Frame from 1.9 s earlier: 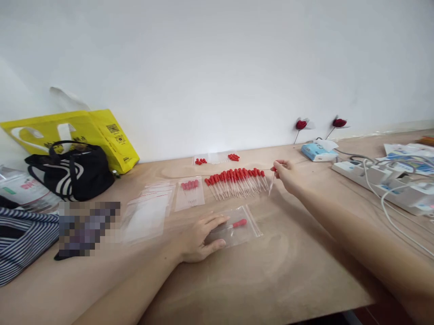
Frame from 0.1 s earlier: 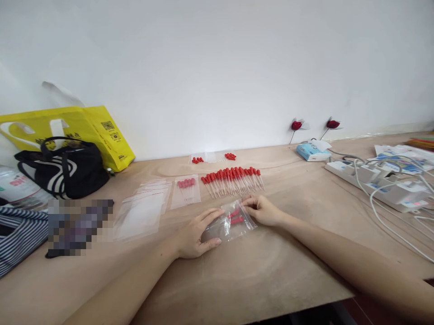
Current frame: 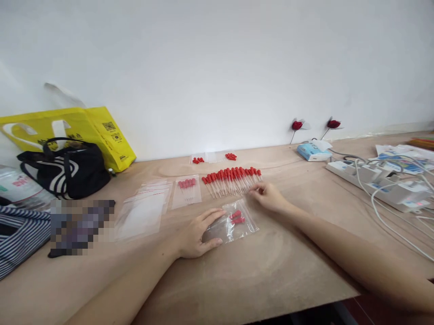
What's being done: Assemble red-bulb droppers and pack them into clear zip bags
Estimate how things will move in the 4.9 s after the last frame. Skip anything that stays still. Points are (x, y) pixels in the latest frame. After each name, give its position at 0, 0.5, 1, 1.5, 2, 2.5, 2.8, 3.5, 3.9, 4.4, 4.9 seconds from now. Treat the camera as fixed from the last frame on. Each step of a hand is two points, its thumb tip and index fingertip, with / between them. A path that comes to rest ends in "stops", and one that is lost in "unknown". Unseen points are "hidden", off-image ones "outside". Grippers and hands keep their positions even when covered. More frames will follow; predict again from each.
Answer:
red-bulb dropper: (262, 177) (263, 178) (260, 194) (237, 209) (228, 216) (228, 216) (228, 216) hidden hidden hidden hidden
red-bulb dropper: hidden hidden (258, 177) (258, 177) (258, 177) (264, 174) (261, 190) (238, 202) (225, 213) stops
red-bulb dropper: hidden hidden hidden hidden hidden hidden (254, 177) (254, 177) (254, 177) (255, 178) (263, 193)
right hand: (251, 193)/(249, 195) (257, 172)/(259, 169) (262, 189)/(265, 182) (243, 204)/(247, 200) (256, 183)/(255, 184) (260, 172)/(262, 165) (262, 186)/(267, 176) (243, 197)/(247, 196) (239, 205)/(238, 210) (249, 171)/(251, 172) (265, 179)/(267, 176)

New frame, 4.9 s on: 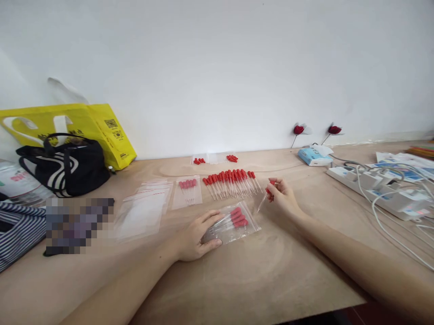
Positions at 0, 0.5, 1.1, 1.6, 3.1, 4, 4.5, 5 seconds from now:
clear zip bag: (230, 224) (229, 224) (229, 223) (229, 224) (209, 236) (181, 199) stops
clear zip bag: hidden hidden hidden hidden (143, 216) (136, 214) (147, 242) (226, 229)
clear zip bag: hidden hidden hidden hidden hidden hidden (135, 226) (133, 235)
red-bulb dropper: (265, 196) (268, 204) (262, 207) (240, 226) hidden hidden hidden hidden
left hand: (218, 242)/(225, 217) (219, 241)/(225, 217) (219, 240)/(225, 215) (219, 239)/(225, 215) (216, 223)/(214, 213) (172, 194)/(166, 185) (151, 287)/(163, 249) (222, 246)/(235, 235)
right hand: (267, 182)/(269, 179) (274, 192)/(276, 190) (268, 195)/(271, 194) (252, 224)/(250, 223) (227, 208)/(226, 212) (252, 201)/(251, 195) (260, 185)/(259, 182) (253, 175)/(255, 170)

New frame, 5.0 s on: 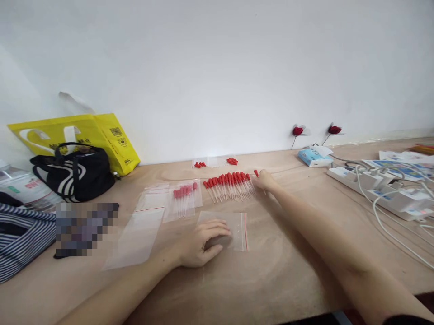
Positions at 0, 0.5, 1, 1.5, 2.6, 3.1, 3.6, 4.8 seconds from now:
clear zip bag: (223, 231) (226, 225) stops
red-bulb dropper: (259, 180) (261, 201) (244, 214) (233, 221) (230, 222) (230, 222) (230, 222) hidden
red-bulb dropper: hidden (250, 182) (250, 182) (250, 182) (263, 183) (254, 205) (233, 223) (232, 224)
red-bulb dropper: hidden hidden hidden hidden hidden (247, 183) (247, 183) (254, 178)
left hand: (221, 248)/(234, 237) (232, 235)/(231, 213) (222, 241)/(225, 218) (223, 240)/(226, 217) (217, 239)/(224, 222) stops
right hand: (252, 177)/(255, 173) (261, 199)/(266, 186) (249, 210)/(250, 207) (244, 214)/(241, 203) (261, 179)/(264, 169) (256, 198)/(257, 195) (245, 220)/(247, 220) (252, 169)/(251, 171)

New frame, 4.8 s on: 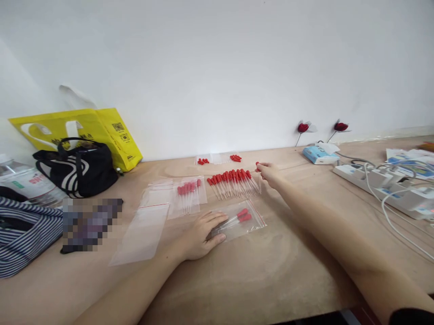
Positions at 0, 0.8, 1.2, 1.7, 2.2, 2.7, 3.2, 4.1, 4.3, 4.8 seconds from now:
red-bulb dropper: (260, 175) (255, 204) (236, 214) (235, 215) (235, 215) (235, 215) hidden hidden hidden hidden
red-bulb dropper: hidden hidden hidden hidden (259, 176) (267, 193) (246, 205) (234, 212) stops
red-bulb dropper: hidden hidden hidden hidden (260, 181) (260, 181) (260, 181) (259, 180) (263, 178) (264, 192)
right hand: (257, 166)/(256, 168) (260, 196)/(264, 195) (252, 214)/(251, 218) (251, 177)/(254, 176) (256, 174)/(258, 169) (267, 191)/(274, 185) (254, 198)/(257, 197) (253, 179)/(256, 175) (258, 176)/(259, 171) (263, 188)/(267, 183)

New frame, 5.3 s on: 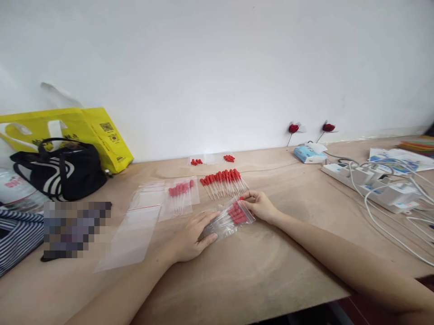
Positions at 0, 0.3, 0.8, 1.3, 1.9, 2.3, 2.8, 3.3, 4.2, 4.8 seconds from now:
clear zip bag: (225, 220) (225, 219) (225, 219) (226, 220) (218, 225) (178, 198) (174, 202) stops
clear zip bag: (130, 237) (130, 237) (130, 237) (130, 237) (130, 237) (130, 237) (133, 236) (201, 252) (235, 226) (231, 223)
red-bulb dropper: (234, 205) (225, 210) hidden hidden hidden hidden hidden hidden hidden hidden
red-bulb dropper: hidden hidden hidden hidden hidden (242, 180) (242, 180) (247, 185) (258, 197) (243, 216)
left hand: (215, 235)/(221, 214) (215, 235)/(220, 214) (215, 234)/(220, 214) (216, 226)/(219, 219) (225, 216)/(221, 198) (183, 189)/(171, 182) (149, 236)/(133, 225) (201, 271)/(211, 243) (225, 236)/(231, 220) (225, 239)/(230, 220)
right hand: (238, 202)/(241, 201) (236, 204)/(235, 204) (240, 206)/(235, 208) (240, 211)/(242, 209) (234, 207)/(236, 209) (238, 204)/(239, 204) (248, 193)/(247, 192) unknown

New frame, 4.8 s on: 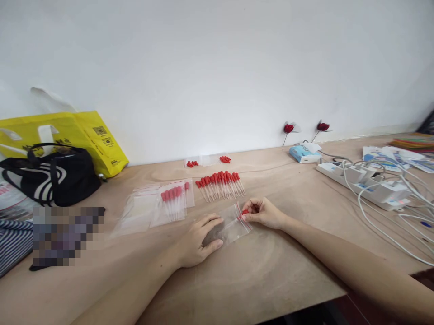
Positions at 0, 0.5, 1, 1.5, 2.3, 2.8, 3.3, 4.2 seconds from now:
red-bulb dropper: (237, 218) (229, 228) (229, 228) (229, 228) hidden hidden hidden hidden
red-bulb dropper: (240, 182) (240, 182) (241, 182) (257, 197) (228, 223) (225, 222) (225, 222) hidden
red-bulb dropper: hidden hidden hidden (237, 183) (237, 183) (237, 182) (245, 182) (234, 211)
right hand: (242, 220)/(245, 216) (242, 200)/(242, 203) (239, 182)/(239, 178) (256, 194)/(261, 182) (237, 215)/(238, 215) (235, 180)/(238, 180) (242, 174)/(245, 177) (240, 205)/(245, 203)

